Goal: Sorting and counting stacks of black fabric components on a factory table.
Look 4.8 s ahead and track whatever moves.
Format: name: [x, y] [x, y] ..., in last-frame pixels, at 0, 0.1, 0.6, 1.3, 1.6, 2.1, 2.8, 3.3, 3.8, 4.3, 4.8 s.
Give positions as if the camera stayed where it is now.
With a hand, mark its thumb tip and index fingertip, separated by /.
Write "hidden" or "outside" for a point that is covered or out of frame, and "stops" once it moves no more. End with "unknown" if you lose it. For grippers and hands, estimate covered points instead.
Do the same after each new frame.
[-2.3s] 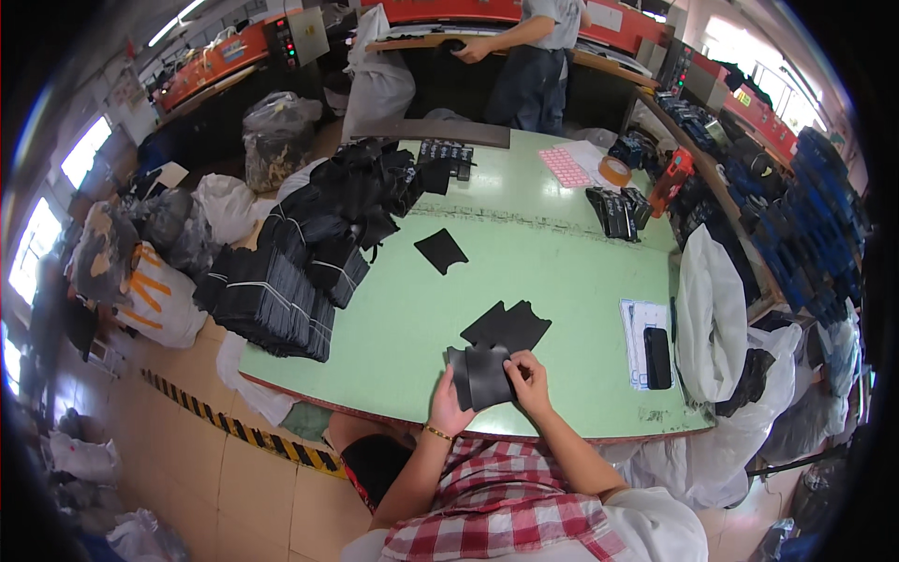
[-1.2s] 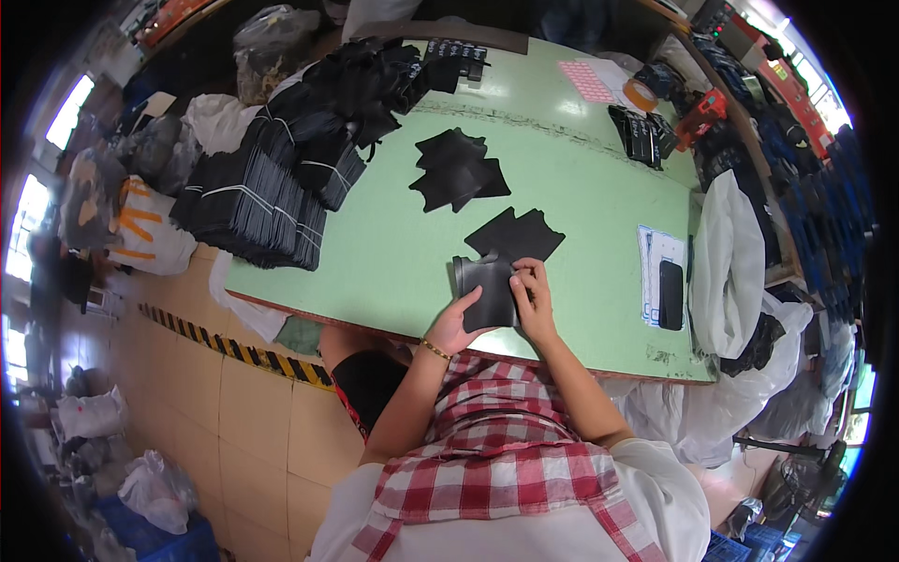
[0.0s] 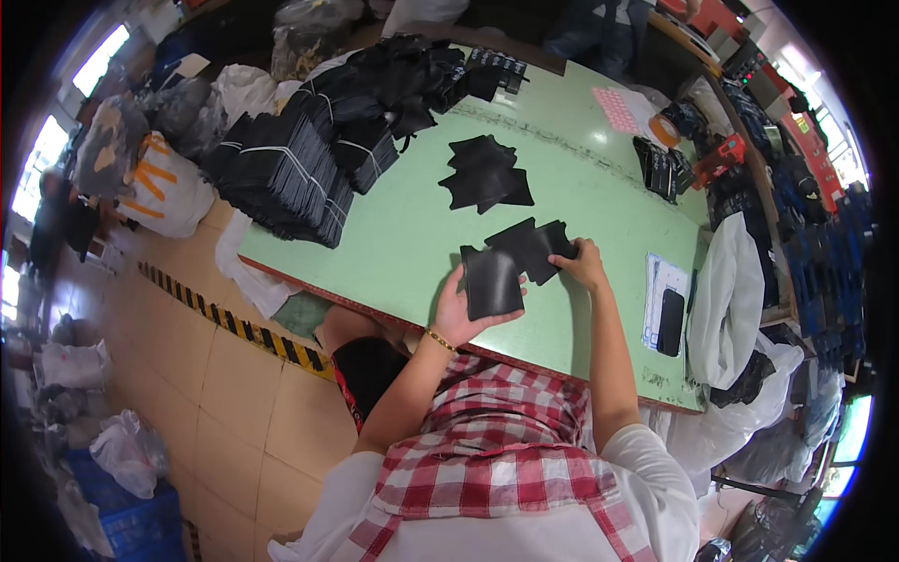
black fabric piece: [552, 249] [552, 249] [560, 231] [488, 287] hidden hidden hidden hidden hidden hidden hidden
black fabric piece: hidden hidden hidden [518, 240] [563, 249] hidden hidden hidden hidden hidden hidden
black fabric piece: [511, 239] [511, 239] [511, 239] [511, 239] [511, 239] [519, 247] [545, 240] hidden hidden hidden hidden
loose pile of black fabric pieces: [485, 174] [485, 174] [485, 174] [485, 174] [485, 174] [485, 174] [485, 174] [485, 174] [494, 189] [575, 269] [581, 244]
left hand: [458, 263]/[504, 263] [452, 261]/[499, 262] [454, 264]/[501, 263] [451, 268]/[487, 264] [451, 264]/[497, 259] [446, 264]/[502, 265] [450, 264]/[499, 263] [444, 267]/[498, 267] [463, 282]/[495, 276] [451, 265]/[499, 269] [433, 263]/[490, 263]
right hand: [547, 263]/[567, 250] [548, 258]/[567, 247] [580, 236]/[583, 235] [519, 266]/[512, 258] [583, 244]/[579, 233] [531, 255]/[542, 234] [560, 237]/[566, 234] [506, 226]/[513, 212] [465, 183]/[469, 161] [580, 234]/[596, 224] [559, 279]/[572, 257]

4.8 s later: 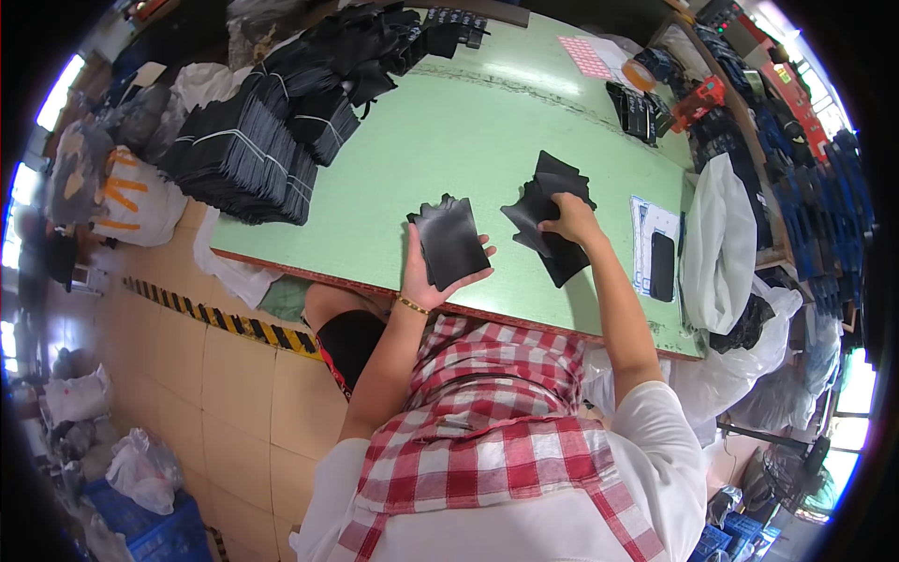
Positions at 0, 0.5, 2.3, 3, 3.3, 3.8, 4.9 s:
black fabric piece: [534, 215] [490, 200] hidden hidden hidden hidden hidden
right hand: [541, 229]/[552, 205] [508, 204]/[499, 204] [565, 216]/[571, 220] [529, 226]/[549, 207] [572, 206]/[600, 212] [585, 195]/[589, 191] [536, 194]/[545, 200]

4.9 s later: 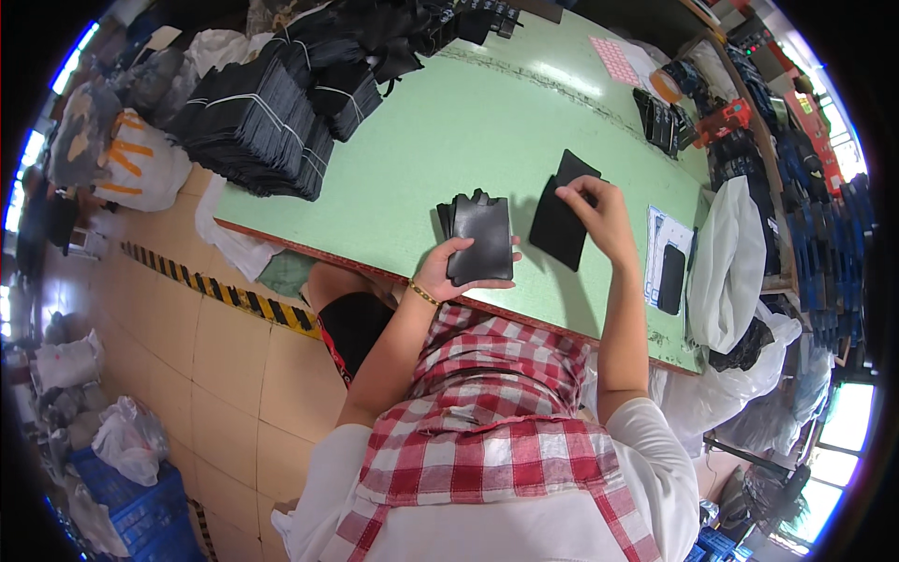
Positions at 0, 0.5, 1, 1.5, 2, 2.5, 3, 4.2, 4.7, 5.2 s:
black fabric piece: [559, 225] [484, 242] hidden hidden hidden hidden hidden hidden hidden hidden
black fabric piece: hidden hidden [579, 204] [569, 227] [523, 245] hidden hidden hidden hidden hidden
left hand: [468, 237]/[498, 229] [448, 217]/[500, 225] [446, 212]/[500, 220] [443, 213]/[496, 220] [438, 212]/[487, 216] [465, 234]/[496, 231] [453, 224]/[491, 224] [444, 214]/[493, 216] [444, 215]/[489, 217] unknown
right hand: [560, 194]/[568, 201] [491, 209]/[497, 214] [587, 218]/[612, 228] [591, 226]/[593, 224] [551, 226]/[546, 214] [572, 241]/[594, 221] [590, 224]/[597, 219] [581, 192]/[576, 183] [578, 222]/[596, 212] [584, 219]/[594, 212]

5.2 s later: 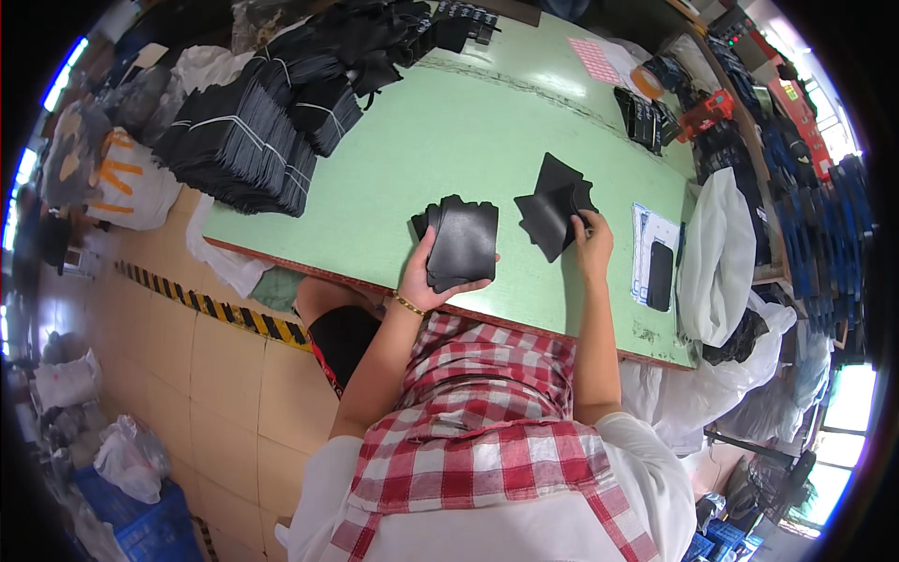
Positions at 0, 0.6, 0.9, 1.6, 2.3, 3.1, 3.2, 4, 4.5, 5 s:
black fabric piece: [552, 219] [519, 217] [454, 231] [483, 231] hidden hidden hidden hidden hidden hidden
black fabric piece: hidden hidden hidden hidden hidden [564, 194] [568, 195] [523, 192] hidden hidden
right hand: [567, 220]/[577, 213] [549, 201]/[546, 193] [477, 217]/[478, 208] [511, 198]/[499, 193] [554, 202]/[570, 199] [563, 198]/[592, 190] [579, 201]/[612, 204] [536, 190]/[535, 182] [544, 196]/[567, 191] [559, 171]/[565, 171]

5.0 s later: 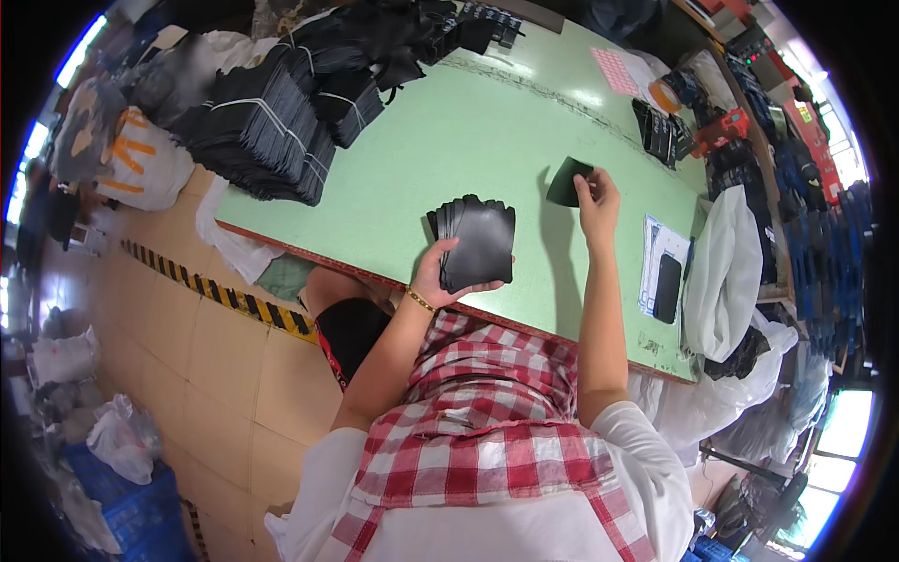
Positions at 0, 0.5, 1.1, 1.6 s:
black fabric piece: [569, 183] [554, 255] [485, 267] [485, 256]
left hand: [452, 239]/[486, 232] [441, 232]/[477, 223] [438, 224]/[476, 222] [458, 239]/[493, 245]
right hand: [576, 178]/[582, 179] [567, 243]/[563, 233] [497, 233]/[488, 219] [496, 263]/[500, 200]

